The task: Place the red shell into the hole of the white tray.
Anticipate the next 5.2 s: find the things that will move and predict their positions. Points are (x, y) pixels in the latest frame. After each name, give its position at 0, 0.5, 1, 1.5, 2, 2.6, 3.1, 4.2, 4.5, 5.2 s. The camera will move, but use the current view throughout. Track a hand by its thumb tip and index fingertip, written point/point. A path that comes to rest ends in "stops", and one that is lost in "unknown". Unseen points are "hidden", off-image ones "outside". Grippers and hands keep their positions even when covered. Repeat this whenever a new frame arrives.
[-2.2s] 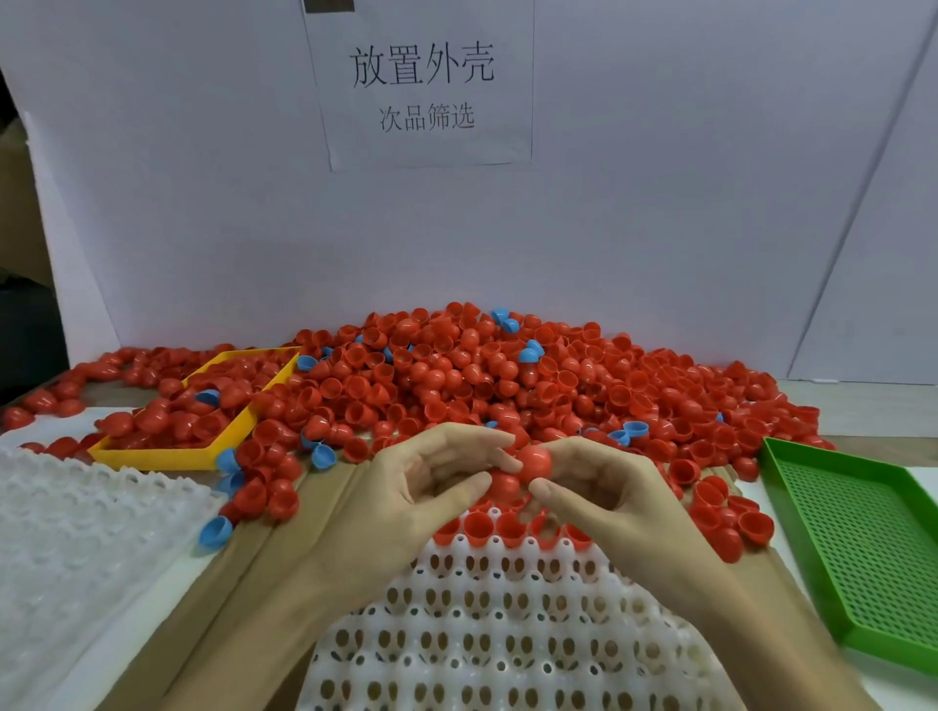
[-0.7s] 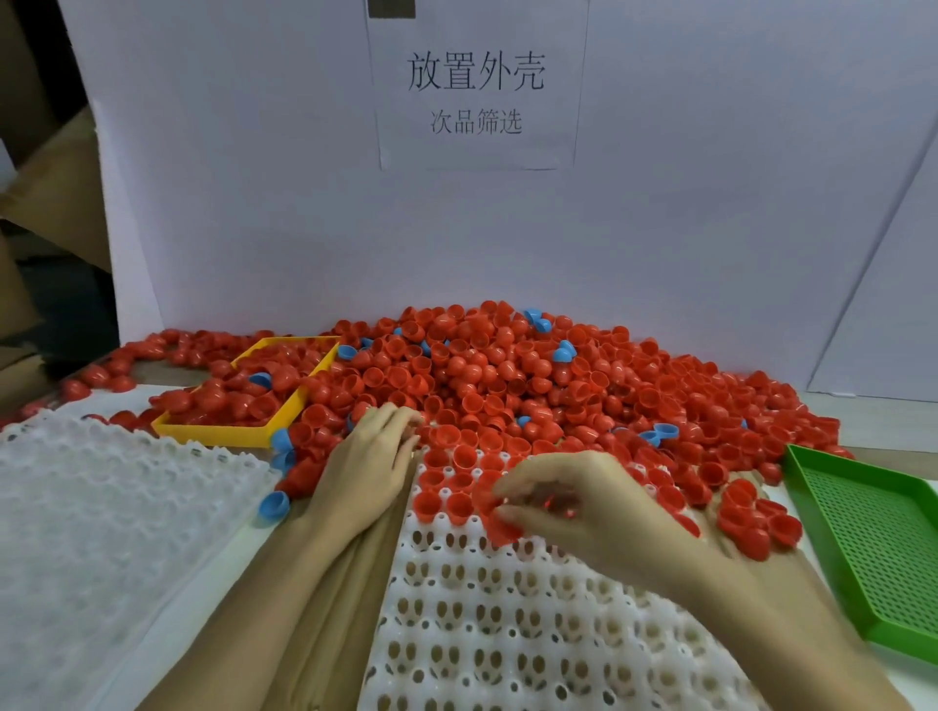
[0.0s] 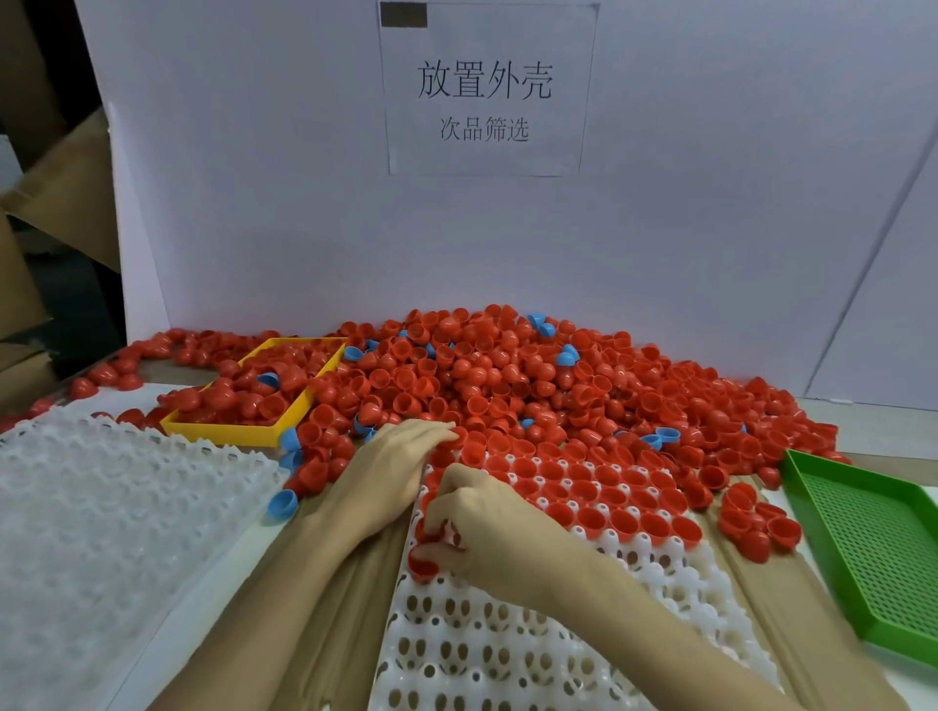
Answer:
red twin shell: (425, 554) (442, 544) stops
red twin shell: hidden (453, 435) (569, 483) (556, 465) (573, 484) (489, 538) (501, 546) stops
red twin shell: hidden hidden hidden hidden hidden hidden hidden (560, 464) (551, 478) (557, 500)
left hand: (420, 449)/(453, 428) (460, 445)/(471, 425) (538, 484)/(550, 465) (517, 480)/(529, 451) (550, 479)/(550, 477) (475, 559)/(463, 547) (425, 445)/(434, 443) (557, 478)/(555, 418) (548, 484)/(545, 463) (551, 504)/(564, 473)
right hand: (419, 539)/(427, 531) (568, 450)/(555, 451) (569, 487)/(546, 450) (561, 484)/(542, 446) (542, 518)/(557, 473) (655, 454)/(648, 447) (697, 476)/(672, 467) (580, 491)/(571, 487) (578, 493)/(569, 487) (578, 498)/(557, 474)

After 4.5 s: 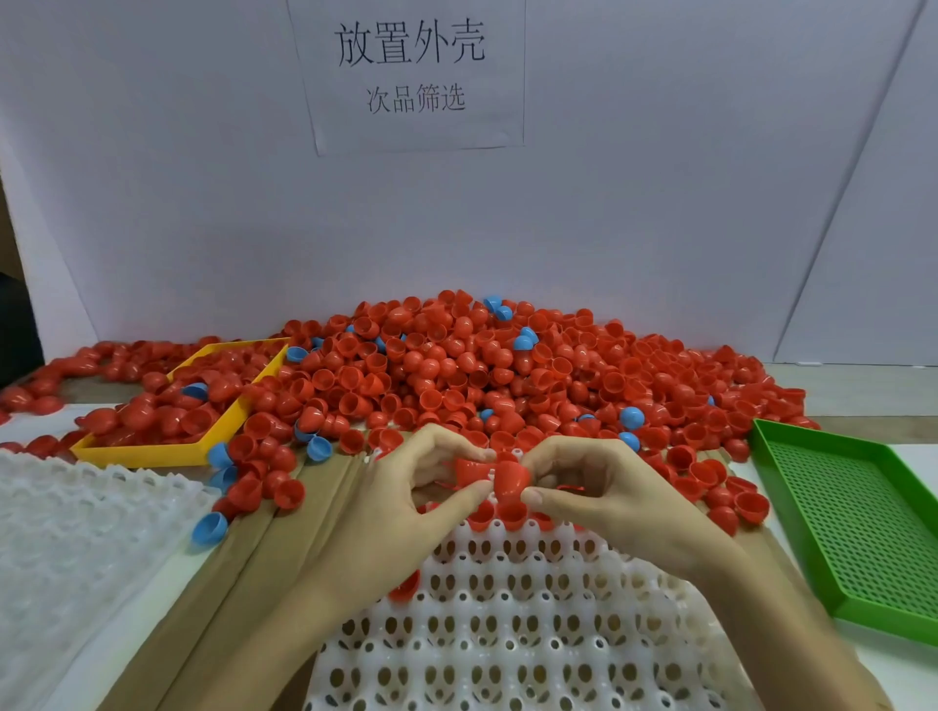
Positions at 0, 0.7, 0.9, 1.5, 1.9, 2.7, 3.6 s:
red twin shell: (492, 478) (500, 502) (485, 518) (453, 532) (466, 502) (229, 369) hidden
left hand: (488, 485)/(485, 463) (492, 507)/(504, 472) (477, 520)/(491, 498) (448, 526)/(460, 514) (459, 498)/(470, 471) (214, 377)/(212, 358) (439, 400)/(441, 380)
right hand: (523, 493)/(514, 486) (525, 497)/(500, 473) (533, 478)/(507, 450) (623, 413)/(599, 405) (606, 425)/(581, 424) (605, 428)/(583, 427) (607, 434)/(583, 433)

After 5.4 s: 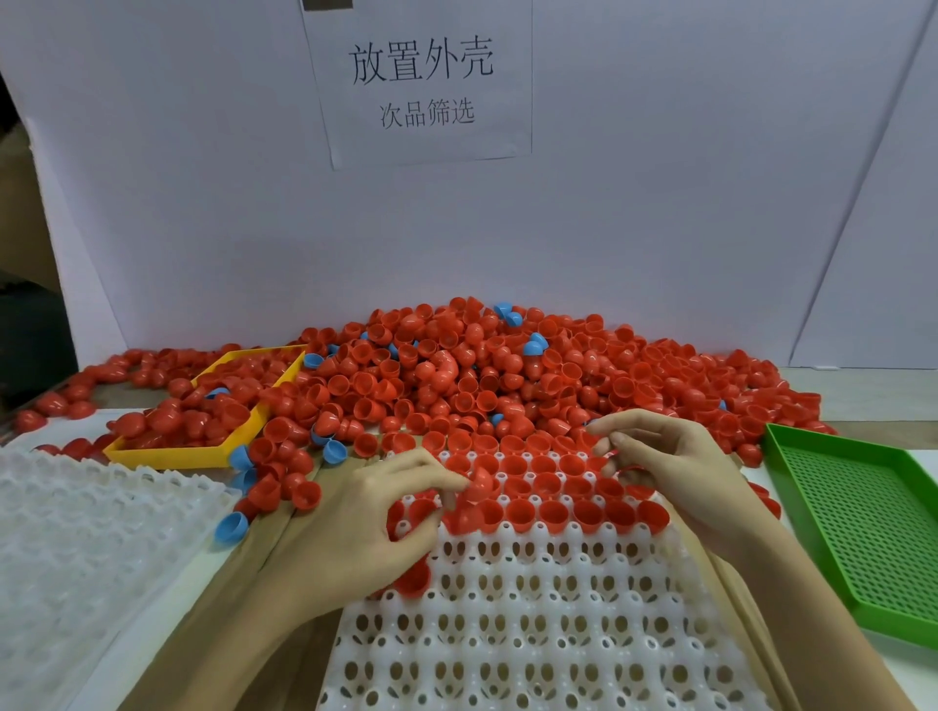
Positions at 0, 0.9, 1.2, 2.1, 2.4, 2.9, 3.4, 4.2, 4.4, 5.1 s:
red twin shell: (472, 501) (489, 544) (458, 563) (451, 569) stops
red twin shell: hidden hidden hidden hidden hidden (551, 397) (505, 502) (479, 545) (474, 561) (491, 563)
left hand: (440, 517)/(478, 496) (475, 546)/(499, 546) (435, 560)/(467, 570) (430, 505)/(417, 537) (426, 493)/(409, 531) (423, 459)/(426, 477) (511, 510)/(516, 469) (497, 532)/(499, 511) (498, 540)/(491, 543) (499, 541)/(499, 528)
right hand: (614, 436)/(590, 433) (610, 438)/(587, 435) (613, 438)/(591, 435) (587, 417)/(559, 402) (541, 430)/(529, 419) (554, 389)/(554, 393) (526, 506)/(509, 493) (540, 472)/(520, 461) (598, 419)/(574, 423) (658, 410)/(634, 401)

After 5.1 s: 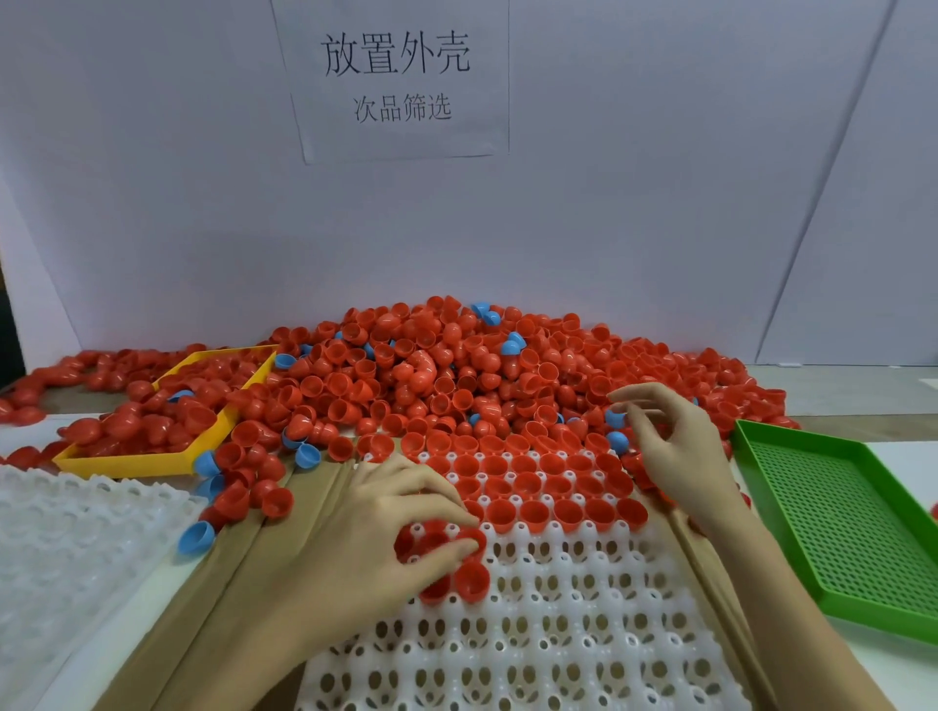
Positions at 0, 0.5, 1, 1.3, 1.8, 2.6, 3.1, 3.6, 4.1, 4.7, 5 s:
red twin shell: hidden hidden (611, 407) (516, 453) (477, 487) (492, 502) (512, 566) stops
blue twin shell: (616, 430) (616, 430) (616, 430) (616, 430) (616, 430) (616, 430) (616, 430) (616, 430) (594, 434) (513, 460) (502, 480)
left hand: (479, 544)/(479, 530) (441, 509)/(441, 512) (443, 500)/(451, 493) (466, 493)/(474, 444) (457, 498)/(477, 462) (489, 511)/(494, 469) (520, 593)/(543, 561) (517, 589)/(535, 537) (511, 573)/(517, 555) (480, 498)/(494, 447) (484, 504)/(493, 500)
right hand: (634, 407)/(612, 399) (627, 444)/(622, 433) (637, 400)/(627, 387) (549, 433)/(534, 417) (515, 476)/(487, 460) (506, 507)/(489, 487) (578, 426)/(555, 432) (686, 423)/(663, 412) (607, 443)/(598, 436) (528, 468)/(519, 464) (523, 476)/(510, 468)

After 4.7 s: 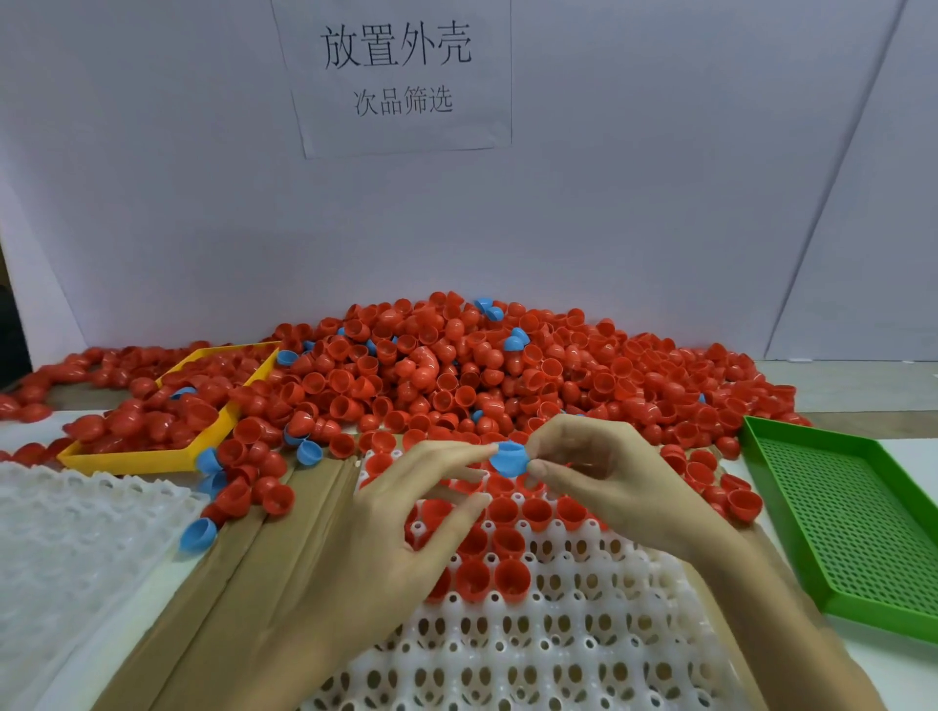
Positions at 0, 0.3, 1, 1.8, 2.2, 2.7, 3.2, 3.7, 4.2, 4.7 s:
blue twin shell: (510, 459) (500, 479) (546, 540) (550, 563) stops
red twin shell: hidden hidden hidden hidden hidden (634, 418) (488, 499) (452, 469) hidden hidden
left hand: (480, 496)/(494, 445) (484, 503)/(493, 498) (537, 545)/(544, 538) (474, 482)/(465, 500) (440, 466)/(427, 491) (443, 472)/(433, 488) (512, 521)/(517, 475) (455, 479)/(466, 445) (236, 345)/(230, 320) (495, 411)/(496, 397)
right hand: (530, 466)/(521, 462) (525, 474)/(511, 465) (628, 406)/(604, 397) (639, 446)/(623, 403) (631, 469)/(639, 463) (633, 410)/(629, 405) (501, 491)/(494, 484) (528, 463)/(505, 472) (546, 447)/(525, 463) (573, 422)/(548, 435)

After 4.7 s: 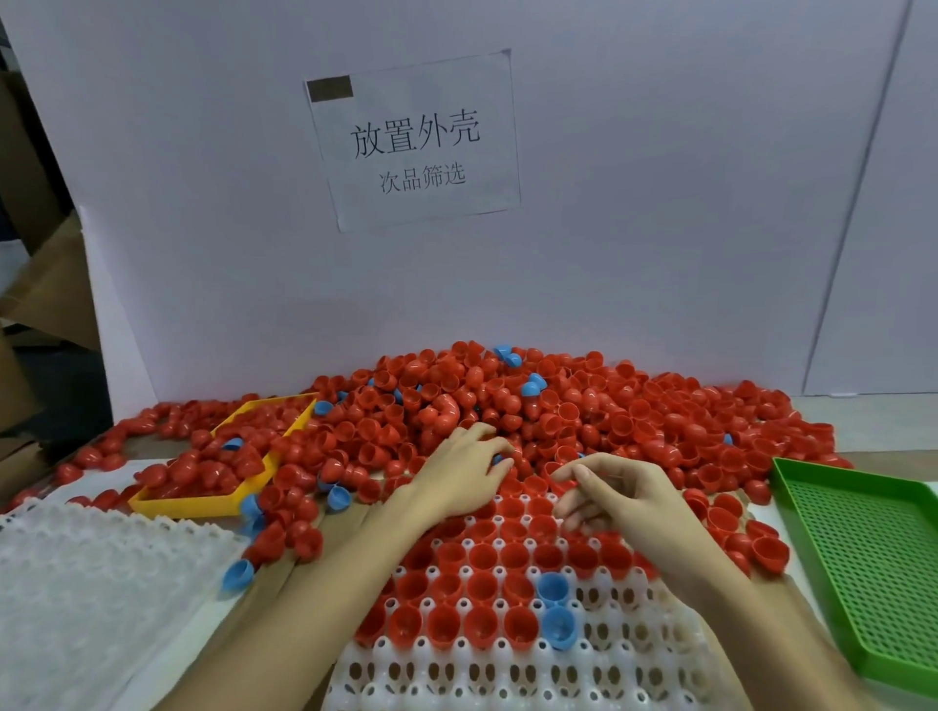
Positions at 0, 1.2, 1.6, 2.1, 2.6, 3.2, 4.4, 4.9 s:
red twin shell: hidden (501, 510) (501, 520) (511, 525) (515, 529) (596, 603) (592, 612) (592, 612)
left hand: (510, 456)/(512, 443) (492, 515)/(494, 468) (498, 519)/(500, 506) (500, 551)/(508, 525) (509, 539)/(497, 492) (481, 509)/(491, 506) (454, 501)/(466, 504) (467, 508)/(476, 516)
right hand: (578, 468)/(555, 481) (528, 503)/(519, 510) (517, 524)/(515, 517) (526, 510)/(507, 480) (541, 512)/(515, 503) (596, 601)/(589, 593) (656, 497)/(639, 477) (634, 457)/(627, 448)

